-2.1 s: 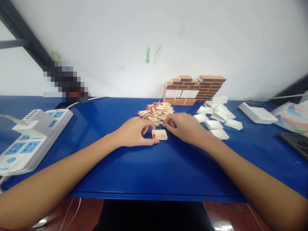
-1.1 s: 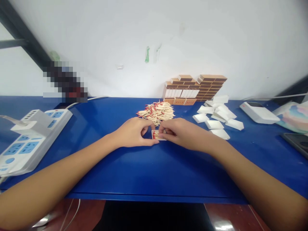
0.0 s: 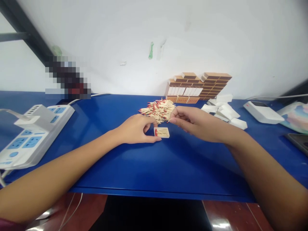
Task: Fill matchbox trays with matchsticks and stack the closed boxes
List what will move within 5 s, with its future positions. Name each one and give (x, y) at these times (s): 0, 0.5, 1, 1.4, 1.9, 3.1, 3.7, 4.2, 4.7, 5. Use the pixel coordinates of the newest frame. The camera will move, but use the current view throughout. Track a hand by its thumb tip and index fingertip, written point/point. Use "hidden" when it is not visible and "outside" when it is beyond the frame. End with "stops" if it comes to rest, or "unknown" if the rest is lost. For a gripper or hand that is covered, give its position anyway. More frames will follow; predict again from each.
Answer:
white matchbox tray with matches: (162, 133) (161, 132) (161, 132) (161, 133) (161, 130) (162, 126) (164, 125) (164, 125) (165, 131) (165, 133)
left hand: (160, 140)/(155, 131) (160, 140)/(155, 131) (160, 140)/(155, 131) (160, 140)/(154, 131) (159, 137)/(155, 129) (161, 134)/(158, 124) (162, 132)/(158, 123) (161, 133)/(158, 124) (163, 137)/(159, 128) (163, 140)/(159, 131)
right hand: (170, 119)/(176, 125) (162, 131)/(168, 135) (166, 131)/(170, 134) (163, 128)/(166, 131) (168, 121)/(170, 125) (170, 126)/(170, 128) (176, 126)/(172, 129) (175, 127)/(169, 128) (177, 118)/(173, 119) (179, 116)/(178, 118)

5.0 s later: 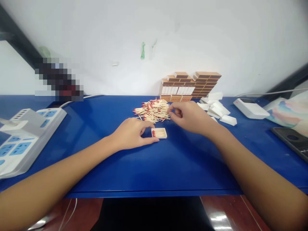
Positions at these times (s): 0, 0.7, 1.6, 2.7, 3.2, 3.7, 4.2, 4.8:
white matchbox tray with matches: (159, 133) (158, 132) (153, 124) (155, 130) stops
left hand: (157, 139)/(153, 131) (155, 141)/(151, 132) (150, 131)/(145, 125) (152, 136)/(149, 128) (153, 136)/(150, 129) (154, 139)/(150, 131) (154, 140)/(151, 132) (154, 136)/(152, 129)
right hand: (172, 115)/(171, 117) (163, 120)/(167, 119) (167, 114)/(172, 118) (161, 126)/(163, 129) (169, 118)/(172, 121) (168, 119)/(170, 122) (171, 115)/(172, 118) (173, 117)/(173, 118)

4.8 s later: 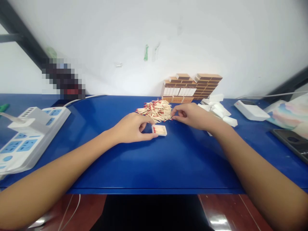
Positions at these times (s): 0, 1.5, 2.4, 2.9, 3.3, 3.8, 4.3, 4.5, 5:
right hand: (175, 118)/(175, 119) (171, 113)/(173, 116) (173, 117)/(175, 120) (170, 122)/(167, 121) (168, 124)/(168, 124) (168, 125)/(174, 126) (173, 114)/(179, 118) (170, 117)/(176, 119) (166, 120)/(172, 122)

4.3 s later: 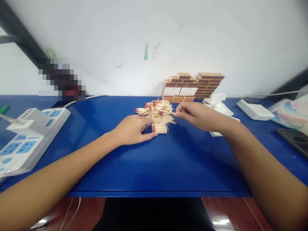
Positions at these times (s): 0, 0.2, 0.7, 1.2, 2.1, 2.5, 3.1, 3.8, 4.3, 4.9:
right hand: (174, 114)/(180, 118) (170, 117)/(177, 119) (167, 120)/(172, 122) (163, 125)/(167, 128) (159, 126)/(163, 128) (164, 127)/(166, 128) (172, 122)/(178, 125) (164, 125)/(165, 128) (169, 119)/(175, 123) (174, 125)/(176, 126)

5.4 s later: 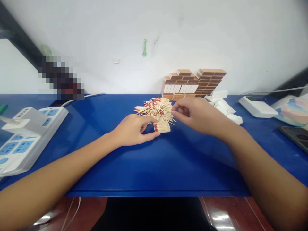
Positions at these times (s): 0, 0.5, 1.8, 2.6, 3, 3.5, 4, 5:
right hand: (173, 115)/(175, 117) (173, 122)/(177, 124) (173, 116)/(174, 118) (163, 132)/(168, 133) (162, 132)/(169, 136) (165, 127)/(169, 131) (176, 117)/(179, 119) (170, 116)/(173, 120)

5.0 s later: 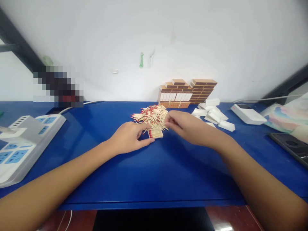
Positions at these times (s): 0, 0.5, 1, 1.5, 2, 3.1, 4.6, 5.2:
white matchbox tray with matches: (155, 133) (156, 134) (160, 137) (159, 141) (156, 134) (156, 137) (155, 130) (155, 133)
left hand: (153, 140)/(152, 131) (153, 141)/(152, 132) (155, 145)/(156, 135) (156, 148)/(155, 139) (154, 140)/(151, 133) (153, 143)/(152, 135) (154, 139)/(151, 132) (154, 140)/(153, 132)
right hand: (167, 124)/(170, 127) (163, 132)/(166, 136) (170, 118)/(172, 121) (166, 125)/(170, 127) (167, 123)/(172, 125) (160, 136)/(163, 140) (172, 111)/(176, 114) (158, 134)/(159, 135)

